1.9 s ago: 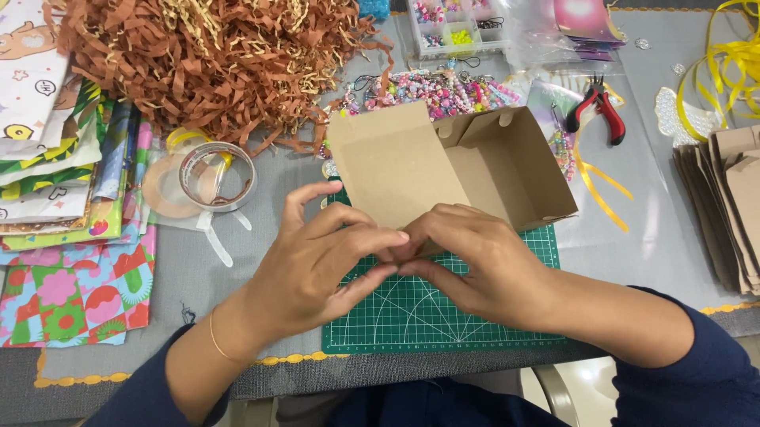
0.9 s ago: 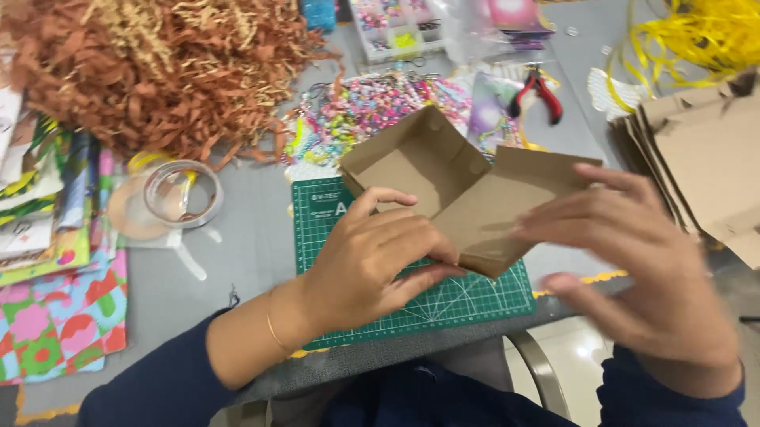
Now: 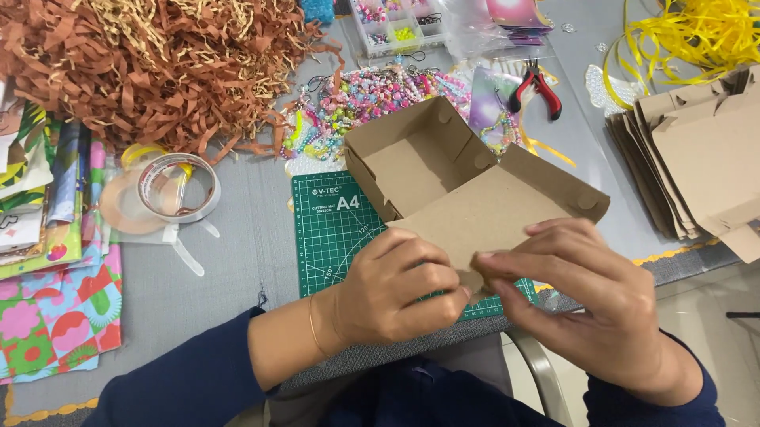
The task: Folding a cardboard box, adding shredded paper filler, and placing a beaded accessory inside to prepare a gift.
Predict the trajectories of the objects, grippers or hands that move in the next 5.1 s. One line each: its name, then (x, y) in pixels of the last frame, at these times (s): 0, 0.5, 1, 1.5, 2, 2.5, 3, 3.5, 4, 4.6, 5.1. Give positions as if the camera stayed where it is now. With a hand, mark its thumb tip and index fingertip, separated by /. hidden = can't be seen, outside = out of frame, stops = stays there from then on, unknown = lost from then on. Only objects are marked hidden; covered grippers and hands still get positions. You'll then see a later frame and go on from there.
brown cardboard box with hinged lid: (465, 192) (464, 189) (465, 184) (468, 182) (482, 156) (414, 209) (407, 209) (409, 214) (406, 217) (412, 198) (412, 198)
left hand: (468, 281)/(457, 297) (471, 281)/(460, 291) (466, 275)/(467, 281) (464, 278)/(468, 244) (403, 261)/(379, 248) (397, 234)/(392, 220) (354, 212)/(348, 216) (350, 216)/(355, 206) (344, 207)/(349, 203) (233, 12)/outside unknown
right hand: (493, 273)/(488, 258) (490, 286)/(477, 265) (504, 275)/(480, 284) (502, 289)/(491, 284) (631, 152)/(579, 160) (504, 116)/(489, 105) (480, 217)/(464, 185) (474, 225)/(474, 196) (476, 212)/(478, 195) (311, 330)/(306, 281) outside

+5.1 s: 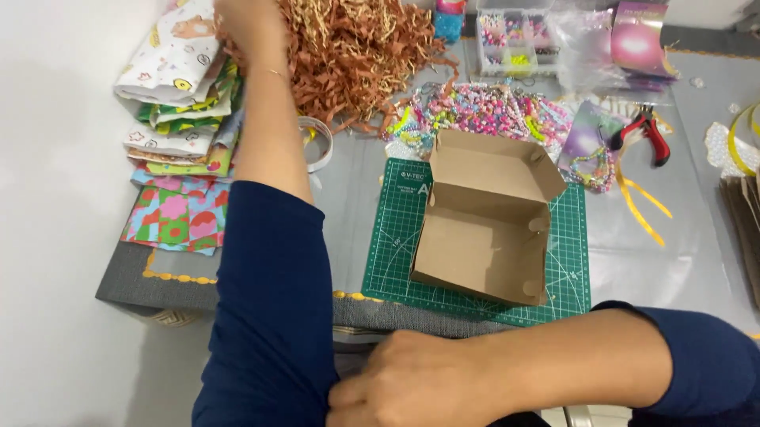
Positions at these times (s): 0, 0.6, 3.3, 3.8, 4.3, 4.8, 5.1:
bunch of tan shredded paper: hidden outside (440, 252) (462, 259) (462, 259) (463, 255) (453, 257)
right hand: outside/(369, 418) (399, 319)/(386, 292) (459, 266)/(463, 272) (506, 157)/(496, 159) (493, 166)/(500, 173) (503, 241)/(507, 237) (485, 285)/(473, 290)

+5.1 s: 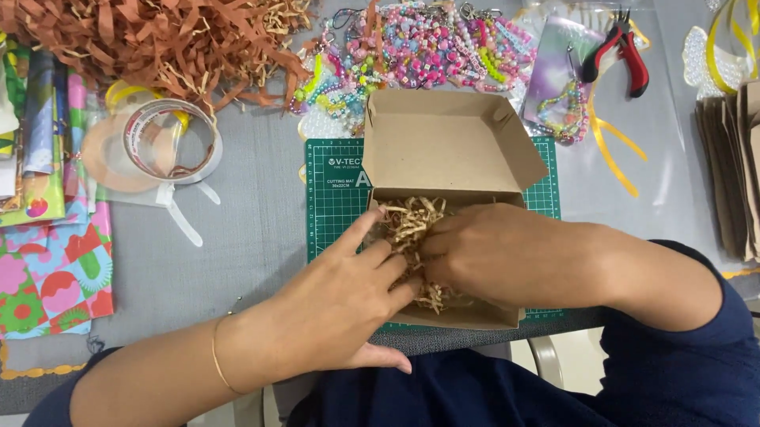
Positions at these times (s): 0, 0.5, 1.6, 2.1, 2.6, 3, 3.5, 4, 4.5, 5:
brown cardboard box with hinged lid: (449, 195) (445, 198) (439, 215) stops
bunch of tan shredded paper: (418, 243) (434, 251) (425, 260) stops
bunch of rust-brown and tan shredded paper: hidden hidden hidden outside outside outside outside (289, 20) outside (537, 196)
left hand: (414, 375)/(407, 281) (430, 365)/(418, 264) outside outside outside outside outside (274, 33)/(272, 1) outside (428, 245)/(428, 136)
right hand: (463, 283)/(449, 289) (458, 296)/(476, 286) (502, 301)/(480, 268) (519, 292)/(491, 252) (543, 293)/(520, 249) (546, 284)/(526, 238) (543, 281)/(514, 235) (556, 286)/(529, 238) (536, 230)/(537, 85) (543, 217)/(519, 162)

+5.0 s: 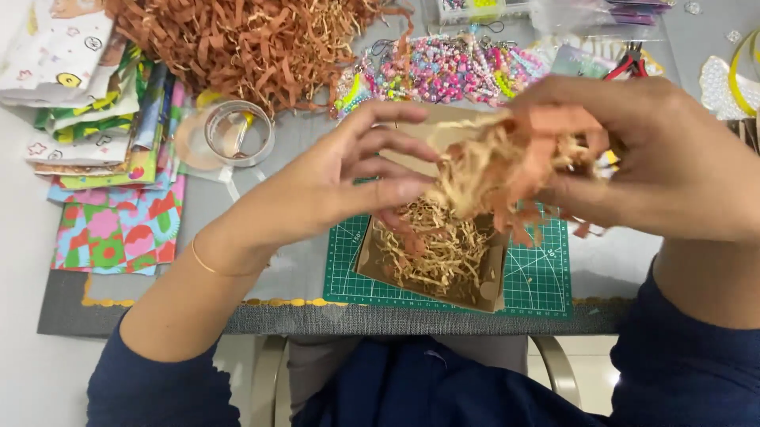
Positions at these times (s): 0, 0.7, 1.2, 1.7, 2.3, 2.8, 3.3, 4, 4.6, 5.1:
brown cardboard box with hinged lid: (437, 231) (437, 231) (437, 231) (437, 231) (437, 231) (437, 231) (437, 231) (437, 231) (437, 231) (446, 202)
bunch of rust-brown and tan shredded paper: (513, 168) (423, 243) (427, 238) (435, 234) (428, 240) (436, 235) (430, 239) (435, 253) (433, 241) (417, 245)
left hand: (416, 191)/(428, 120) (395, 247)/(404, 236) (399, 255)/(391, 231) (349, 210)/(356, 169) (422, 314)/(394, 273) (373, 260)/(362, 232) (378, 255)/(369, 233) (392, 275)/(383, 247) (369, 246)/(393, 224) (361, 158)/(382, 147)
right hand: (519, 187)/(498, 141) (439, 256)/(422, 235) (451, 268)/(447, 245) (495, 158)/(482, 152) (445, 264)/(446, 250) (495, 257)/(503, 242) (449, 235)/(446, 227) (471, 238)/(449, 238) (476, 240)/(451, 214) (550, 184)/(543, 178)

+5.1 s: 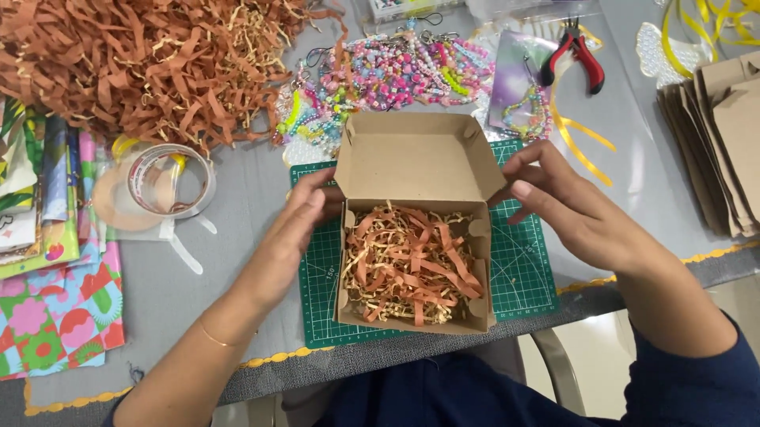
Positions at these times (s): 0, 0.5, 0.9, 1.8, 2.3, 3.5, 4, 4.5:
brown cardboard box with hinged lid: (416, 218) (346, 196) (383, 221) (390, 226) stops
beaded charm packaged on a purple card: (522, 88) (522, 88) (522, 88) (524, 89) (542, 115) (401, 271) (398, 270) (396, 274)
left hand: (316, 194)/(337, 170) (260, 162)/(273, 139) (294, 182)/(325, 160) (260, 169)/(274, 149) (409, 176)/(407, 109) (336, 298)/(339, 275) (344, 290)/(341, 276) (354, 293)/(338, 289)
right hand: (517, 186)/(508, 179) (522, 54)/(504, 45) (564, 57)/(562, 61) (534, 43)/(533, 34) (554, 48)/(564, 12) (426, 216)/(432, 214) (460, 284)/(453, 261) (452, 308)/(464, 287)

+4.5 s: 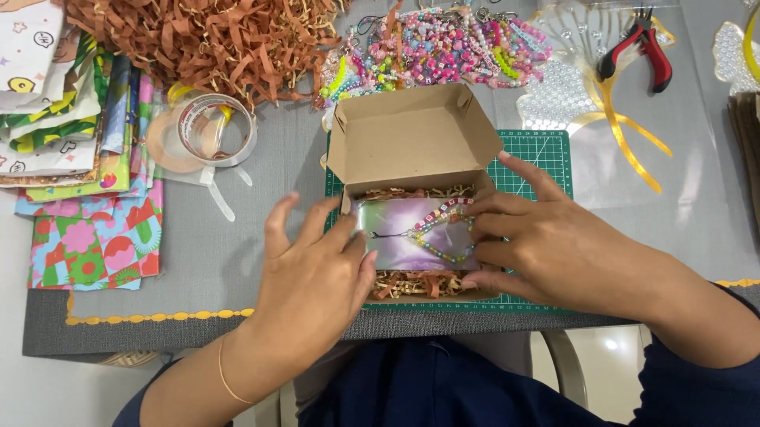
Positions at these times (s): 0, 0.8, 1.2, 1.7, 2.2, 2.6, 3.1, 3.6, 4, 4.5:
brown cardboard box with hinged lid: (416, 190) (417, 176) (426, 170) (435, 182) (441, 208) (436, 212) (445, 202) (441, 214) (435, 209) (433, 211)
left hand: (373, 252)/(358, 247) (382, 250)/(345, 188) (338, 103)/(344, 110) (336, 187)/(349, 150) (342, 229)/(346, 181) (362, 235)/(335, 169) (359, 228)/(321, 159) (362, 228)/(308, 158) (349, 253)/(338, 203) (374, 281)/(371, 244)
right hand: (468, 282)/(483, 264) (491, 223)/(489, 160) (526, 77)/(486, 88) (520, 147)/(510, 123) (541, 214)/(507, 177) (534, 223)/(505, 176) (566, 159)/(529, 151) (543, 194)/(516, 161) (549, 226)/(516, 191) (508, 271)/(508, 246)

